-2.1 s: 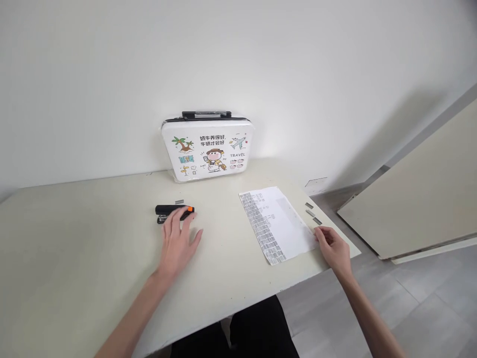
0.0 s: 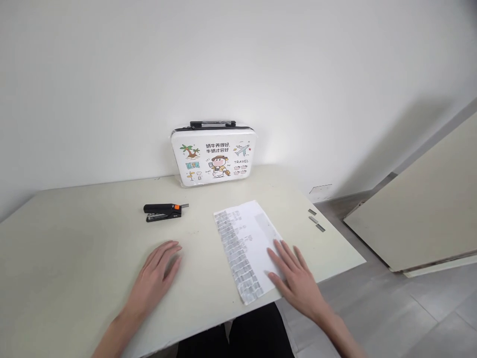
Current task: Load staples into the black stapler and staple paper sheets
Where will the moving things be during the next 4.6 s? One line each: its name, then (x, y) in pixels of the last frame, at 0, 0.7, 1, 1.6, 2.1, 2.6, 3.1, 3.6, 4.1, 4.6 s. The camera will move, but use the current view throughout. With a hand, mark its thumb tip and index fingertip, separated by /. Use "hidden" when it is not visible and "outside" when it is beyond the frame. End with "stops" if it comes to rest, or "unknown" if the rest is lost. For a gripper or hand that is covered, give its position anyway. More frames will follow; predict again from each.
black stapler with orange button: (162, 211) (162, 211) (162, 211) (162, 211) (162, 211) (162, 211) (162, 211) (162, 211) (162, 213) (202, 233)
printed white paper sheets: (250, 249) (182, 282) (171, 282) (160, 289) (160, 288) stops
left hand: (178, 261)/(181, 250) (158, 277)/(157, 252) (145, 273)/(135, 251) (137, 273)/(130, 252) (139, 274)/(134, 255) (138, 273)/(136, 256) (131, 273)/(136, 256) (145, 236)/(148, 222) (161, 213)/(159, 210) (199, 237)/(197, 229)
right hand: (269, 275)/(267, 248) (247, 286)/(237, 266) (264, 254)/(256, 251) (264, 257)/(257, 257) stops

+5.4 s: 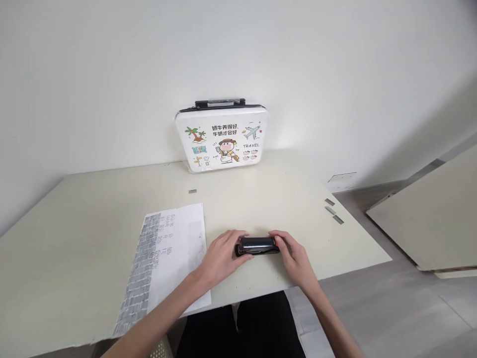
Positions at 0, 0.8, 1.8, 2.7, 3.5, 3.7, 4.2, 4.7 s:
left hand: (253, 254)/(250, 239) (225, 255)/(222, 251) (177, 236)/(172, 219) (165, 236)/(155, 218) (169, 234)/(163, 215) (200, 251)/(201, 235) (223, 254)/(223, 251) (240, 251)/(238, 250)
right hand: (278, 238)/(269, 236) (263, 249)/(264, 235) (263, 251)/(264, 237) (262, 250)/(264, 237) (264, 249)/(265, 235) (269, 247)/(267, 235) (280, 238)/(269, 235) (279, 236)/(267, 234)

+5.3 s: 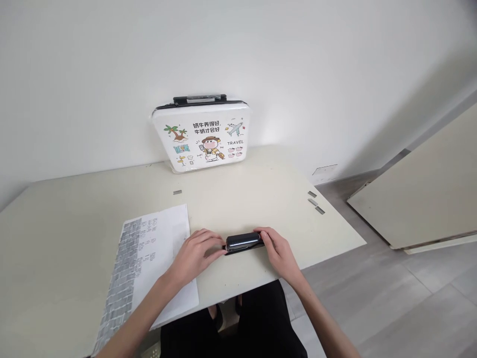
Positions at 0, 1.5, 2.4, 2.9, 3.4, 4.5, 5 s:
black stapler with orange button: (245, 242) (245, 242) (245, 242) (245, 243) (244, 246) (137, 212) (135, 211)
left hand: (225, 251)/(226, 248) (218, 253)/(219, 249) (214, 256)/(215, 248) (217, 258)/(216, 248) (231, 255)/(221, 254) (126, 301)/(117, 272) (121, 296)/(116, 270)
right hand: (264, 233)/(254, 232) (265, 232)/(255, 232) (259, 239)/(254, 233) (252, 248)/(252, 235) (250, 250)/(251, 241) (145, 213)/(147, 206) (201, 221)/(201, 215)

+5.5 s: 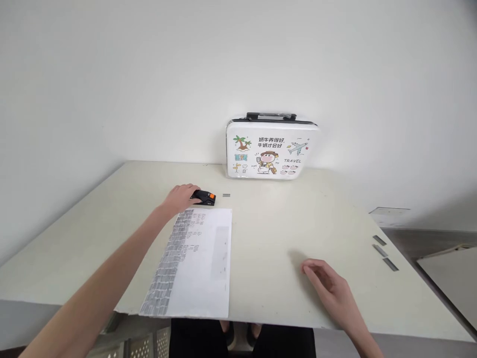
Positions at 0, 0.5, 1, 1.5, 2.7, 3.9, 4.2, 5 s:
black stapler with orange button: (200, 198) (236, 214) (289, 265) stops
silver strip of staples: (227, 195) (227, 195) (227, 195) (227, 195) (226, 192) (244, 257) (245, 257) (251, 263)
left hand: (200, 199)/(199, 193) (236, 217)/(231, 211) (293, 272)/(288, 263) (273, 270)/(268, 264) (228, 193)/(227, 189) (249, 261)/(251, 258) (249, 263)/(252, 257) (256, 267)/(257, 264)
right hand: (308, 271)/(304, 270) (308, 269)/(302, 269) (317, 262)/(305, 259) (312, 263)/(300, 262) (296, 271)/(294, 258) stops

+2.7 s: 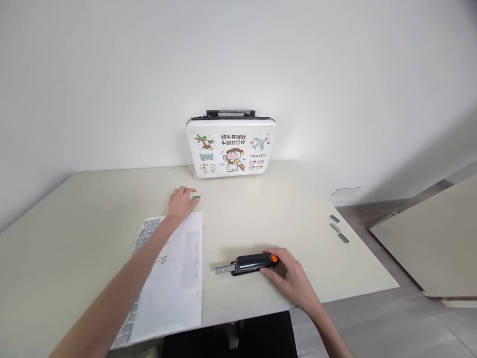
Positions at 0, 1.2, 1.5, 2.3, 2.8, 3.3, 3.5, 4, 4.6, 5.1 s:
silver strip of staples: (196, 197) (214, 264) (215, 263) (222, 269) (223, 268) (222, 269) (222, 269) (224, 268) (230, 275) hidden
left hand: (197, 198)/(197, 194) (216, 268)/(220, 264) (217, 270)/(222, 262) (225, 272)/(228, 268) (224, 272)/(228, 268) (224, 272)/(227, 269) (225, 272)/(227, 268) (227, 272)/(228, 268) (226, 280)/(227, 276) (247, 273)/(243, 268)

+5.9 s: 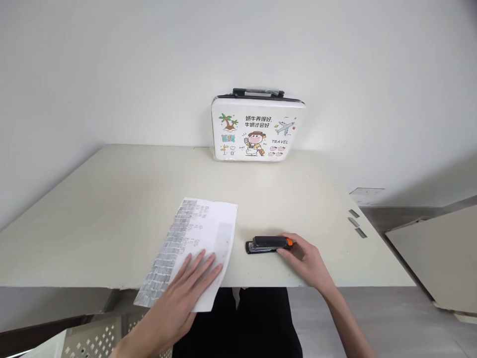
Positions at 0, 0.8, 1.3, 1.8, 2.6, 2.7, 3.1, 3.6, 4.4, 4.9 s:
black stapler with orange button: (269, 244) (268, 226) (269, 221) (263, 221) (264, 218) stops
printed white paper sheets: (194, 252) (208, 271) (210, 269) (210, 269) (211, 269) (211, 269) (211, 269) (211, 269) (212, 267) hidden
left hand: (191, 298)/(219, 269) (234, 249)/(238, 224) (248, 244)/(250, 220) (251, 244)/(250, 222) (253, 246)/(255, 226) unknown
right hand: (280, 248)/(278, 239) (274, 231)/(277, 224) (272, 220)/(272, 214) (251, 197)/(248, 206) (252, 194)/(250, 200) (251, 194)/(250, 201) (250, 196)/(250, 202) (254, 193)/(252, 199) (251, 196)/(250, 202) (251, 197)/(251, 205)

